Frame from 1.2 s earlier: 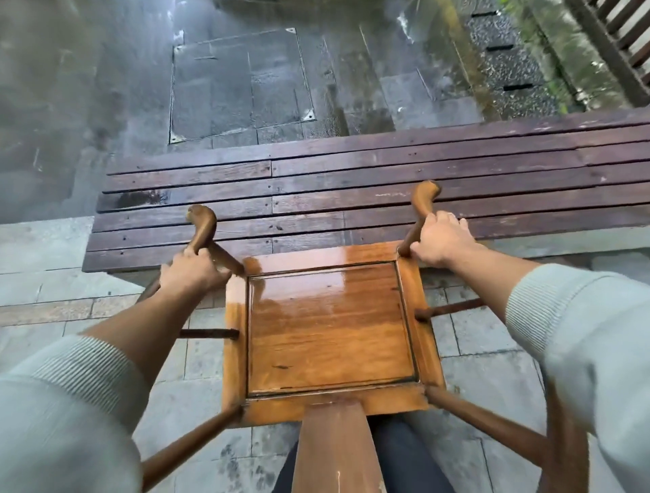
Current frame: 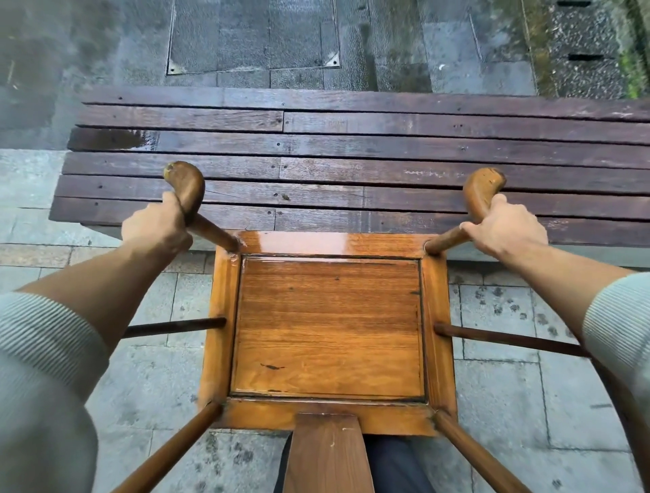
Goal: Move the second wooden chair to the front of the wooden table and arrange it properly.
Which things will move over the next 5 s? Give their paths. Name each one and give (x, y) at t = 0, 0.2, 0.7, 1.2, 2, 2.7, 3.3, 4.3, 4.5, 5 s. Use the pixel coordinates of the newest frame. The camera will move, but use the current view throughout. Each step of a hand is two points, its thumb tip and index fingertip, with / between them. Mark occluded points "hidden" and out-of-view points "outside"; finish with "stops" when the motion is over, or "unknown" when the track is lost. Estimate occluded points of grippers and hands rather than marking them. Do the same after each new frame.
wooden armchair: (329, 328) (321, 344) (262, 425) (166, 476) outside outside outside outside outside outside
left hand: (176, 235)/(170, 213) (169, 245)/(162, 225) (50, 435)/(30, 409) outside outside outside outside outside outside outside
right hand: (463, 223)/(497, 213) (460, 229)/(494, 221) (337, 251)/(362, 227) (128, 270)/(135, 232) outside outside outside outside outside outside

